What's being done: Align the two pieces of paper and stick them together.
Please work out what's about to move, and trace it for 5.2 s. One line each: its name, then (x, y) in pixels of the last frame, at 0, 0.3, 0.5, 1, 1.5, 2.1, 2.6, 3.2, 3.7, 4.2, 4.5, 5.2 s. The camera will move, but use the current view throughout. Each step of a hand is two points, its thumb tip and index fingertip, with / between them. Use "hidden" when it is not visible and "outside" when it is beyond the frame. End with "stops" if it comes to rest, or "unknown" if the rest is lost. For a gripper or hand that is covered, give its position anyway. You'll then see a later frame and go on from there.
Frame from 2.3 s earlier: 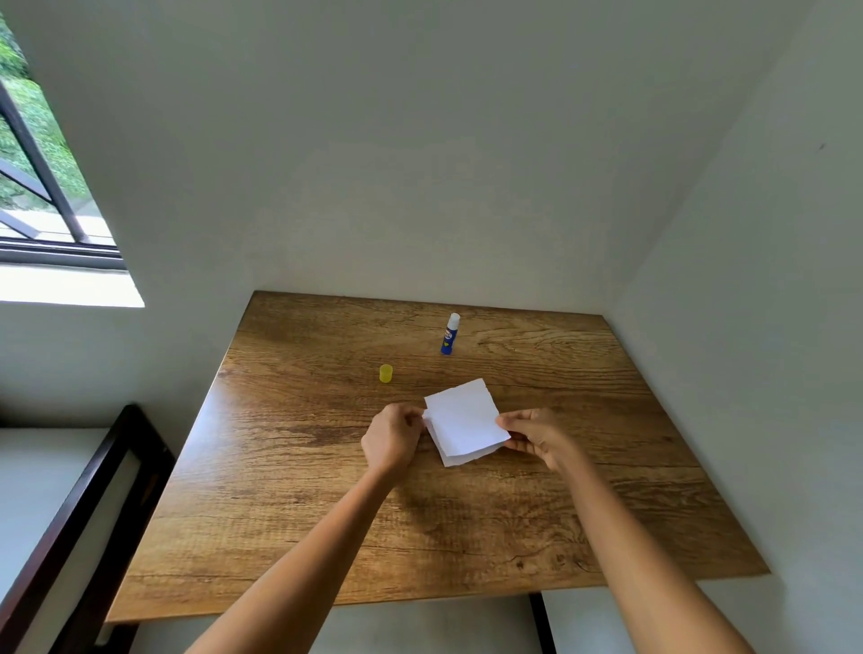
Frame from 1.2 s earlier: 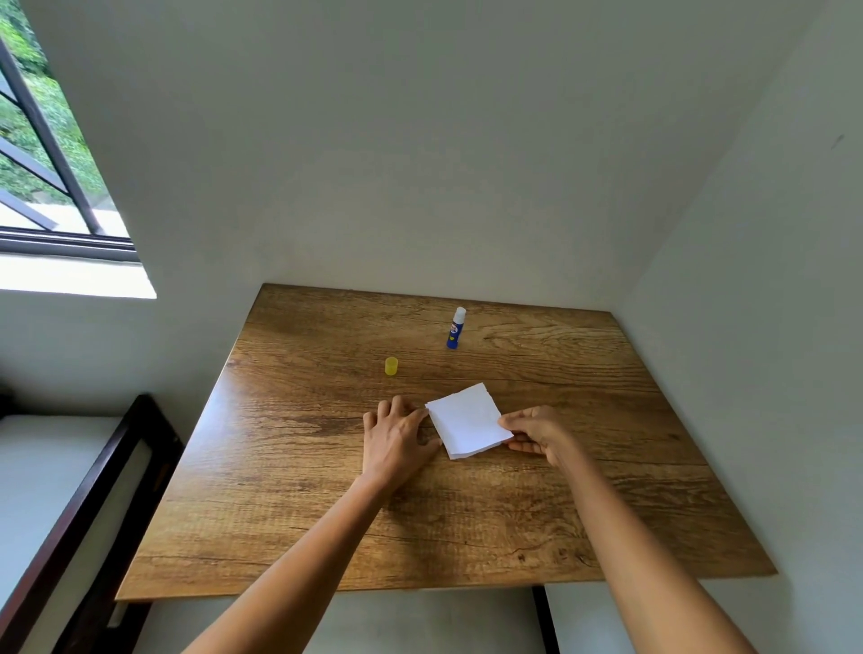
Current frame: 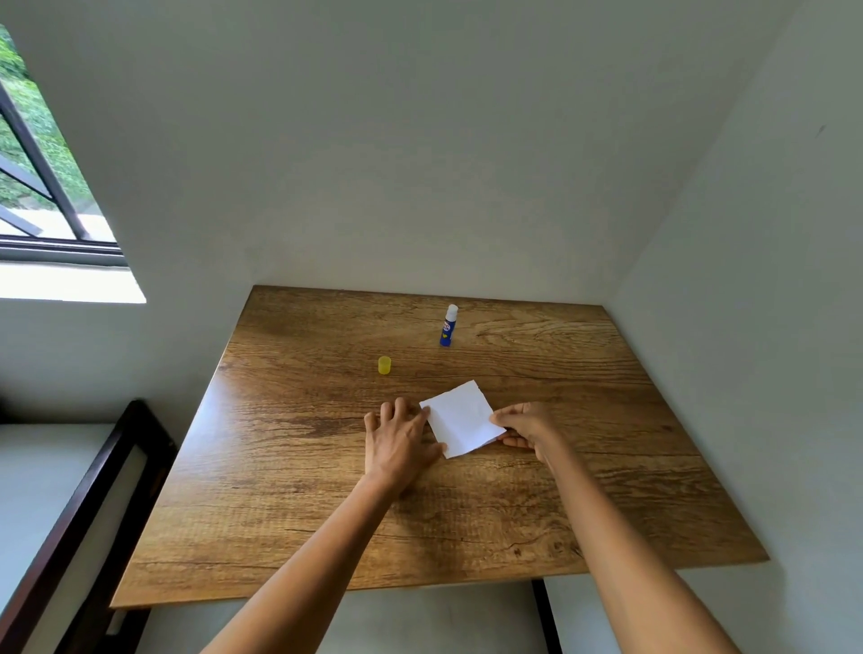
white paper sheets: (462, 418) (464, 420) (464, 419) (466, 419) (464, 419) (465, 421) (472, 417) (467, 381) (458, 394) (449, 383) (458, 380) (471, 364)
left hand: (445, 441)/(425, 401) (448, 449)/(422, 396) (448, 452)/(423, 397) (450, 450)/(422, 397) (450, 450)/(424, 397) (452, 424)/(425, 377) (457, 389)/(458, 391) (442, 348)/(447, 354) (483, 340)/(479, 345) (451, 326)/(451, 335) (442, 324)/(444, 334) (448, 350)/(445, 358)
right hand: (489, 419)/(493, 420) (489, 418)/(496, 420) (500, 411)/(517, 409) (465, 470)/(459, 446) (503, 418)/(521, 399) (475, 410)/(498, 406) (459, 381)/(460, 372) (491, 363)/(491, 361) (471, 357)/(471, 364) (486, 385)/(486, 387) (476, 371)/(472, 371) (505, 345)/(493, 361)

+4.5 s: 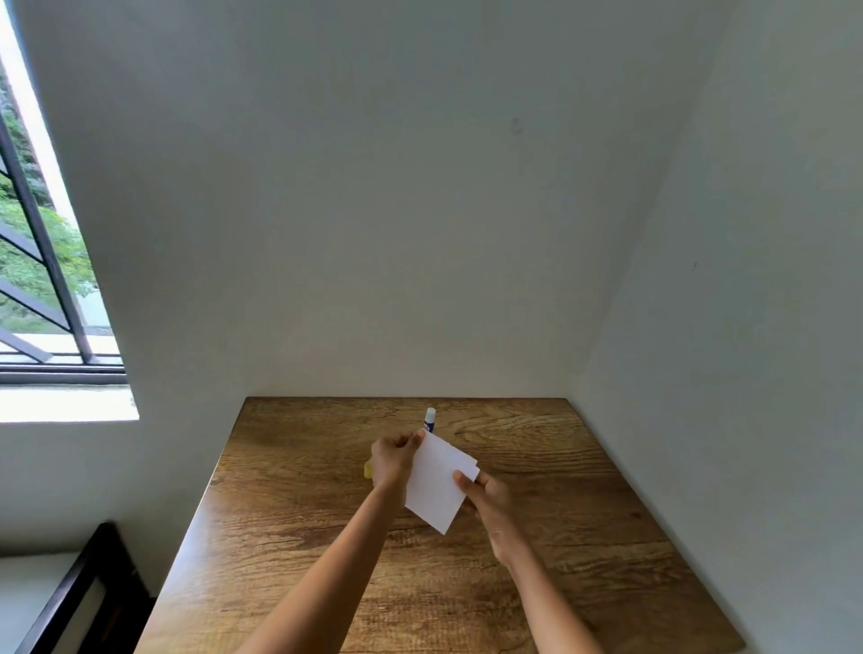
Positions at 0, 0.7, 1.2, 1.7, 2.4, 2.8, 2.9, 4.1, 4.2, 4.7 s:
white paper sheets: (437, 481) (448, 465) (444, 453) (439, 446) (459, 458) (452, 468) (449, 467) (458, 460) (458, 459) (471, 459)
left hand: (420, 430)/(422, 439) (427, 453)/(424, 461) (417, 447)/(413, 460) (414, 447)/(411, 466) (432, 456)/(427, 472) (430, 439)/(427, 456) (426, 435)/(423, 458) (435, 447)/(434, 452) (434, 447)/(434, 451) (459, 436)/(468, 439)
right hand: (452, 472)/(449, 471) (476, 445)/(467, 461) (467, 459)/(456, 470) (425, 473)/(420, 474) (484, 420)/(475, 441) (475, 425)/(463, 445) (478, 425)/(464, 444) (472, 443)/(468, 449) (485, 442)/(476, 452) (479, 440)/(473, 436)

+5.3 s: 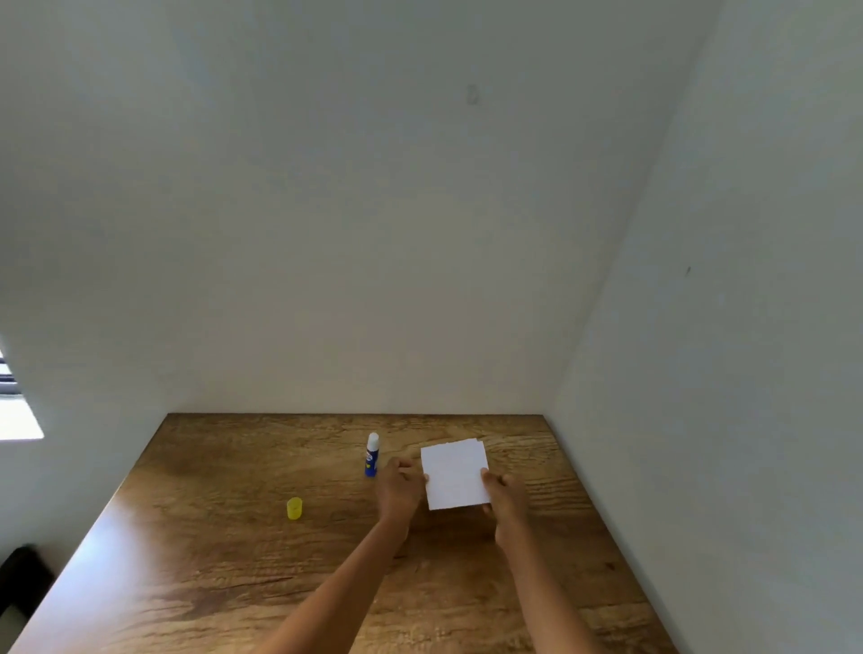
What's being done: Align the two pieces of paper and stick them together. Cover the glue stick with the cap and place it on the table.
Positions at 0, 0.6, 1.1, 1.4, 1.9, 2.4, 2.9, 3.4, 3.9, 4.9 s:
blue and white glue stick: (371, 454) (371, 454) (371, 454) (371, 454) (384, 444) (383, 451) (321, 498) (324, 509) (334, 459) (387, 398)
left hand: (421, 474)/(413, 466) (440, 469)/(434, 455) (431, 483)/(432, 464) (370, 479)/(371, 464) (370, 454)/(363, 435) (387, 434)/(391, 435) (332, 473)/(348, 473) (343, 486)/(354, 482) (343, 442)/(361, 437) (391, 388)/(402, 380)
right hand: (482, 471)/(481, 481) (482, 468)/(493, 482) (470, 468)/(473, 469) (378, 471)/(390, 451) (372, 455)/(377, 446) (377, 450)/(374, 443) (324, 530)/(318, 510) (303, 525)/(315, 508) (333, 486)/(316, 481) (375, 421)/(382, 419)

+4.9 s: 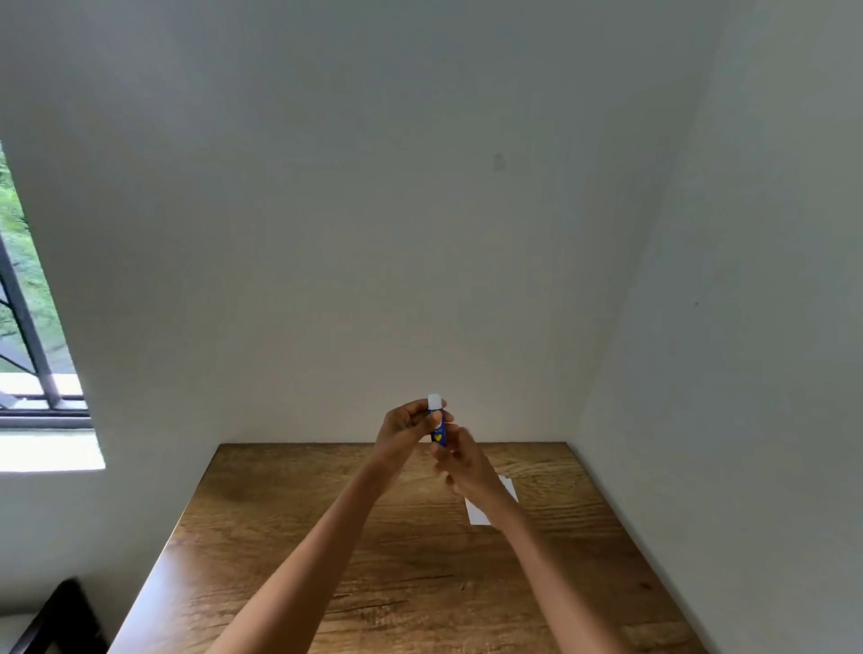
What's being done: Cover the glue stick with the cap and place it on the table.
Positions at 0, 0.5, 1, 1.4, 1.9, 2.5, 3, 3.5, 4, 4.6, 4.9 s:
blue and white glue stick: (437, 422) (436, 421) (437, 417) (412, 408) (400, 423) (385, 429) (428, 416) (462, 410) (463, 406) (442, 452) (424, 460)
left hand: (439, 413)/(447, 407) (443, 414)/(441, 404) (442, 411)/(444, 402) (416, 402)/(419, 394) (403, 418)/(407, 407) (392, 425)/(396, 413) (434, 412)/(439, 400) (466, 407)/(472, 395) (466, 406)/(472, 389) (446, 457)/(447, 441) (426, 462)/(430, 448)
right hand: (426, 443)/(430, 442) (426, 440)/(430, 438) (424, 435)/(430, 434) (403, 429)/(414, 426) (393, 441)/(403, 444) (370, 446)/(384, 449) (412, 432)/(428, 434) (446, 428)/(462, 430) (449, 424)/(462, 420) (434, 467)/(445, 464) (417, 476)/(419, 459)

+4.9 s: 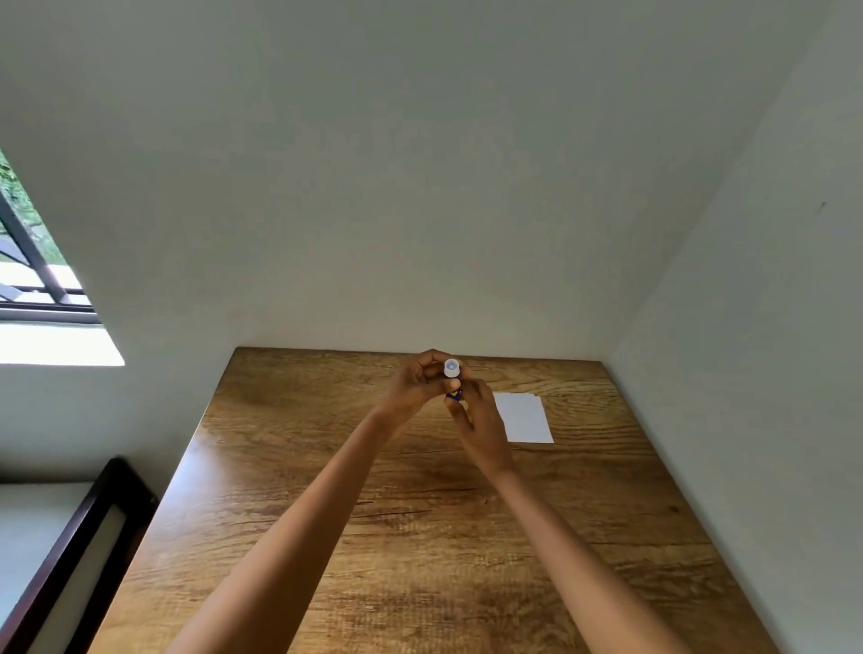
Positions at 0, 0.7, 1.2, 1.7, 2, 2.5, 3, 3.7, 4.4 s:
blue and white glue stick: (453, 379) (402, 376) (351, 371) (339, 367) (319, 372) (330, 402) (389, 407) (434, 413) (457, 402)
yellow glue stick cap: (368, 441) (368, 441) (368, 441) (368, 441) (368, 441) (385, 412) (403, 380) (440, 395) (457, 388)
left hand: (456, 382)/(461, 367) (403, 381)/(403, 367) (351, 372)/(351, 357) (340, 370)/(343, 355) (328, 374)/(329, 359) (336, 402)/(343, 387) (400, 406)/(398, 392) (444, 410)/(445, 398) (462, 403)/(458, 390)
right hand: (445, 394)/(447, 376) (392, 392)/(403, 380) (360, 387)/(364, 377) (332, 385)/(343, 385) (336, 409)/(357, 381) (364, 423)/(371, 422) (403, 379)/(409, 372) (440, 397)/(439, 380) (456, 410)/(452, 401)

